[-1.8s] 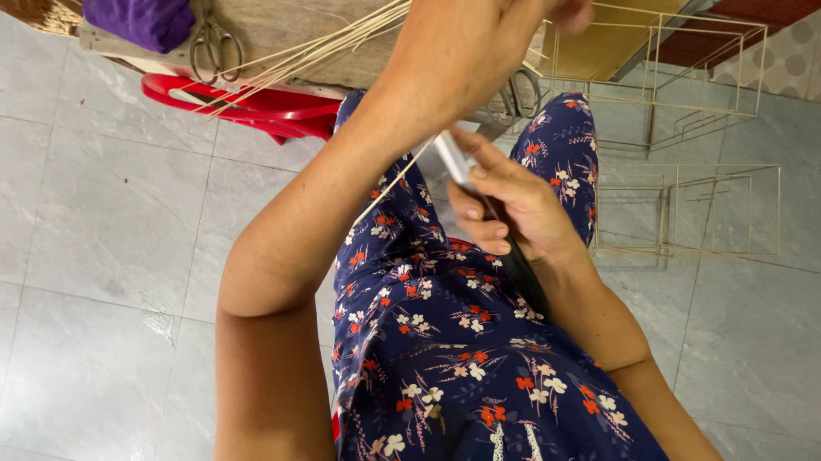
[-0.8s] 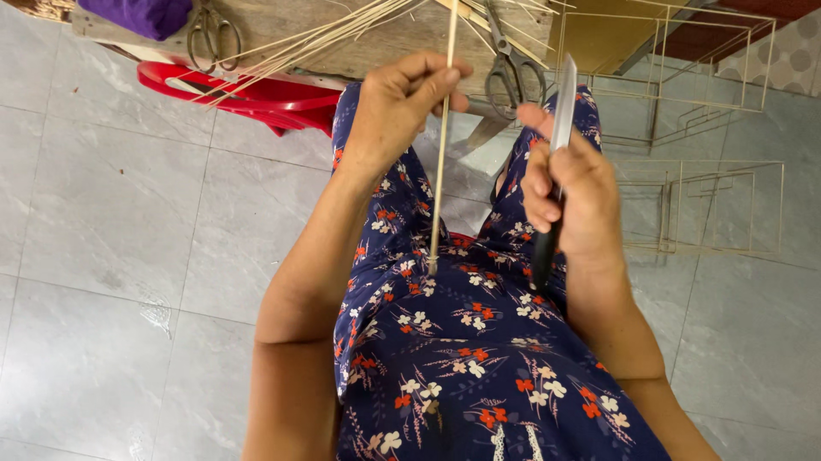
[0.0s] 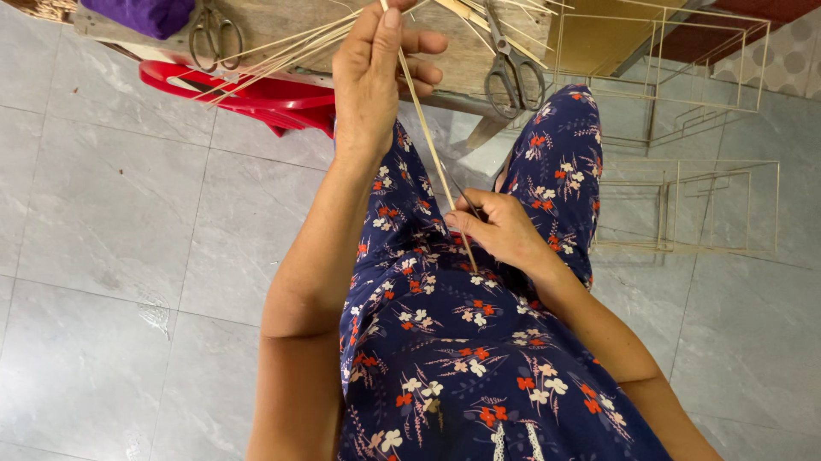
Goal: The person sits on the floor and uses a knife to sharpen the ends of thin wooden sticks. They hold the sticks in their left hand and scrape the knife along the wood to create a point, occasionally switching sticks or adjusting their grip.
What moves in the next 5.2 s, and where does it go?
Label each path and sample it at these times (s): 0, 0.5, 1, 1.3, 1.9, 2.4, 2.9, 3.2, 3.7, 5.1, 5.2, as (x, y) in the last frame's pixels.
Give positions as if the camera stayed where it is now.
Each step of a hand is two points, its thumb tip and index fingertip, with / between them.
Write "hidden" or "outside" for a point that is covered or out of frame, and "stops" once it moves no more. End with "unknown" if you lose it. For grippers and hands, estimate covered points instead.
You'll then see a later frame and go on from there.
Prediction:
black-handled knife: (475, 209) (525, 138) (510, 95) (514, 102) (483, 150) (476, 159) (438, 102) (445, 101) (551, 178) (532, 216) (528, 215)
long thin wooden stick: (410, 83) (438, 81) (445, 66) (431, 80) (437, 77) (324, 97) (293, 133) (235, 125) (453, 97) (372, 92) (369, 90)
thin wooden sliver: hidden hidden (629, 23) (547, 206) (448, 226) (543, 60) (428, 14) hidden hidden hidden hidden
left hand: (391, 17)/outside (428, 55)/(474, 57) (446, 49)/(469, 61) (429, 40)/(456, 58) (445, 60)/(463, 81) (312, 78)/(334, 71) (305, 137)/(318, 124) (268, 127)/(277, 117) (356, 96)/(312, 58) (488, 143)/(488, 131) (491, 145)/(490, 131)
right hand: (449, 218)/(460, 223) (545, 94)/(480, 78) (506, 54)/outside (496, 57)/outside (473, 44)/(474, 8) (454, 120)/(437, 118) (401, 58)/(385, 59) (396, 48)/(388, 65) (521, 175)/(520, 178) (553, 200)/(530, 126) (546, 196)/(524, 126)

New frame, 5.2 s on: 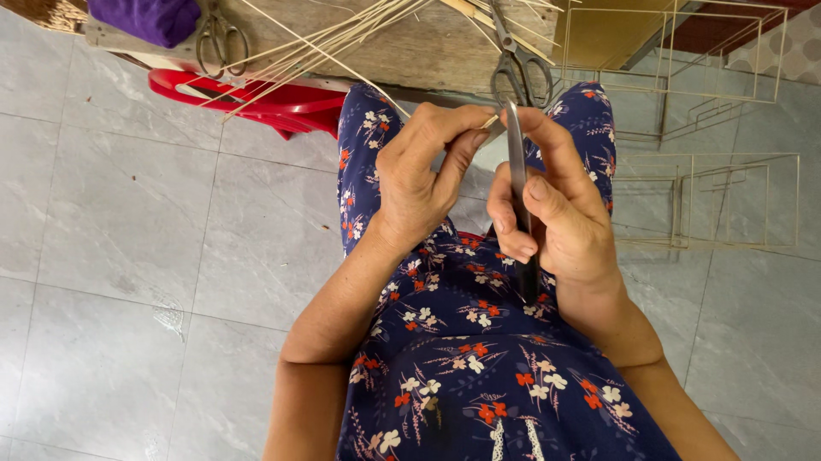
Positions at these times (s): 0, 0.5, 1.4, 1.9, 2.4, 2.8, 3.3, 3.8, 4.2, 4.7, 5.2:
black-handled knife: (521, 199) (514, 199) (534, 193) (542, 191) (548, 198) (551, 196) (542, 190) (542, 186) (544, 193) (481, 186) (474, 227)
long thin wooden stick: (359, 77) (354, 77) (363, 100) (355, 101) (379, 77) (381, 100) (388, 94) (389, 85) (490, 73) (517, 76) (516, 134)
left hand: (482, 130)/(480, 114) (483, 131)/(485, 113) (501, 133)/(510, 108) (507, 134)/(519, 114) (515, 137)/(521, 108) (523, 130)/(533, 108) (529, 127)/(536, 105) (526, 129)/(533, 113) (513, 133)/(535, 108) (456, 170)/(461, 164) (455, 226)/(461, 232)
right hand: (537, 178)/(514, 109) (526, 177)/(505, 116) (549, 167)/(549, 124) (566, 167)/(562, 117) (574, 171)/(559, 101) (581, 166)/(550, 98) (574, 161)/(549, 95) (572, 157)/(551, 120) (571, 191)/(554, 147) (490, 200)/(487, 164) (485, 243)/(475, 198)

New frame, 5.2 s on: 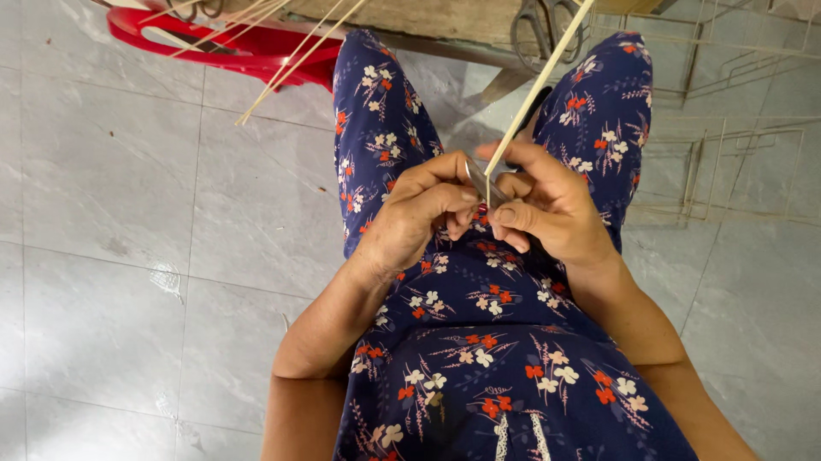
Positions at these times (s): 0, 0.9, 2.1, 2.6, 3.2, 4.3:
black-handled knife: (488, 190) (508, 173) (535, 145) (517, 151) (592, 122) (622, 116)
long thin wooden stick: (541, 79) (538, 84) (547, 124) (539, 121) (535, 153) (536, 142)
left hand: (467, 189)/(473, 196) (478, 217)/(481, 222) (456, 254)/(443, 260) (497, 175)/(502, 191) (448, 235)/(452, 245) (435, 214)/(453, 212)
right hand: (499, 208)/(489, 157) (508, 192)/(501, 165) (536, 155)/(536, 131) (519, 166)/(522, 136) (584, 116)/(584, 94) (616, 95)/(624, 65)

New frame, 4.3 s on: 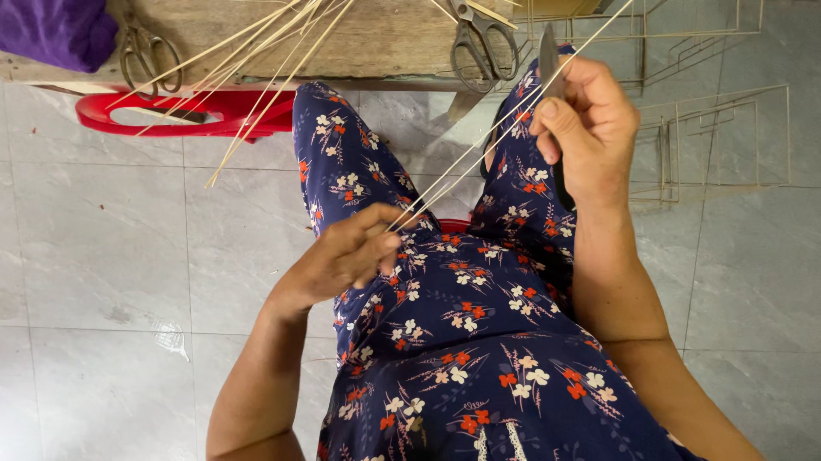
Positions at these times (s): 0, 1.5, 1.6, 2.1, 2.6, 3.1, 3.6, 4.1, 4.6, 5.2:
black-handled knife: (555, 115) (696, 98) (677, 105) (509, 143) (576, 104) (539, 136) (536, 143) (580, 105) (533, 80) (484, 59)
long thin wooden stick: (481, 151) (410, 189) (393, 150) (476, 136) (462, 99) (180, 61) outside (370, 28) (358, 41) (375, 53)
left hand: (399, 233)/(418, 228) (361, 242)/(384, 248) (362, 225)/(385, 228) (440, 191)/(453, 180) (351, 164)/(366, 159) (154, 38)/(160, 28) outside (374, 34)/(367, 27) (441, 99)/(435, 91) (411, 79)/(409, 51)
right hand: (545, 98)/(547, 70) (726, 36)/(724, 22) (705, 48)/(697, 29) (484, 126)/(475, 129) (564, 70)/(548, 60) (524, 107)/(510, 99) (515, 114)/(501, 107) (556, 68)/(559, 60) (485, 70)/(480, 45) (420, 69)/(430, 70)

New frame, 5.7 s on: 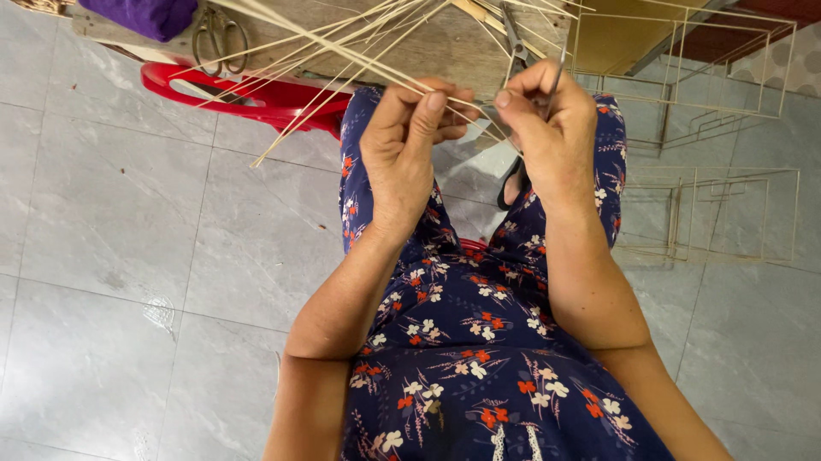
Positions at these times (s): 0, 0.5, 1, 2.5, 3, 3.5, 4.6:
black-handled knife: (549, 105) (610, 95) (659, 116) (566, 136) (537, 155) (511, 161) (513, 167)
long thin wooden stick: (372, 67) (307, 68) (320, 81) (482, 109) outside outside outside
bundle of thin wooden sticks: (366, 26) (366, 26) (366, 26) (366, 26) (366, 26) (366, 26) outside
left hand: (430, 96)/(443, 87) (332, 76)/(343, 67) (250, 79)/(263, 72) (441, 137)/(450, 99) unknown
right hand: (503, 93)/(514, 100) (574, 80)/(583, 92) (642, 85)/(651, 93) (564, 100)/(546, 106) (523, 118)/(509, 111) (497, 128)/(482, 127) (502, 130)/(486, 127)

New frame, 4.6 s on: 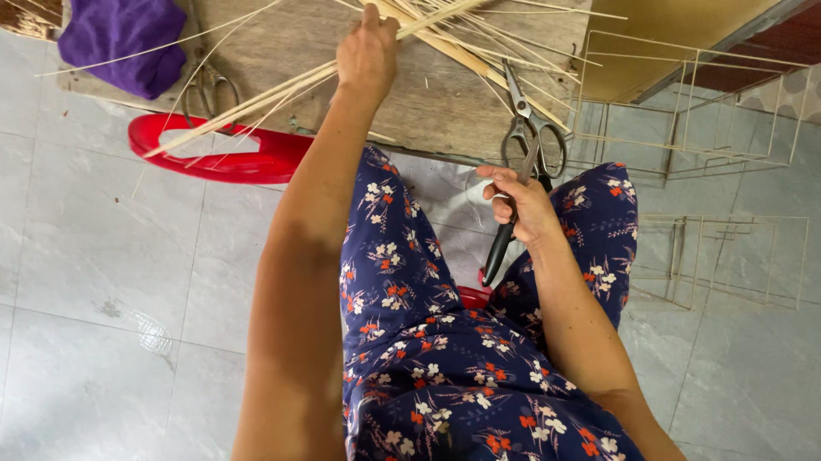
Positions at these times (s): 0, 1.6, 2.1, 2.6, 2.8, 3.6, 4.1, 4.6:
black-handled knife: (511, 213) (503, 222) (502, 242) (456, 130) (439, 125) (470, 167) stops
bundle of thin wooden sticks: (346, 64) hidden hidden hidden hidden (394, 232) (448, 132) (405, 231)
right hand: (499, 176)/(483, 172) (494, 181)/(481, 178) (490, 202)/(474, 199) (431, 120)/(431, 108) (403, 113)/(406, 85) (527, 53)/(494, 65) (606, 130)/(583, 144) (591, 183)/(576, 189)

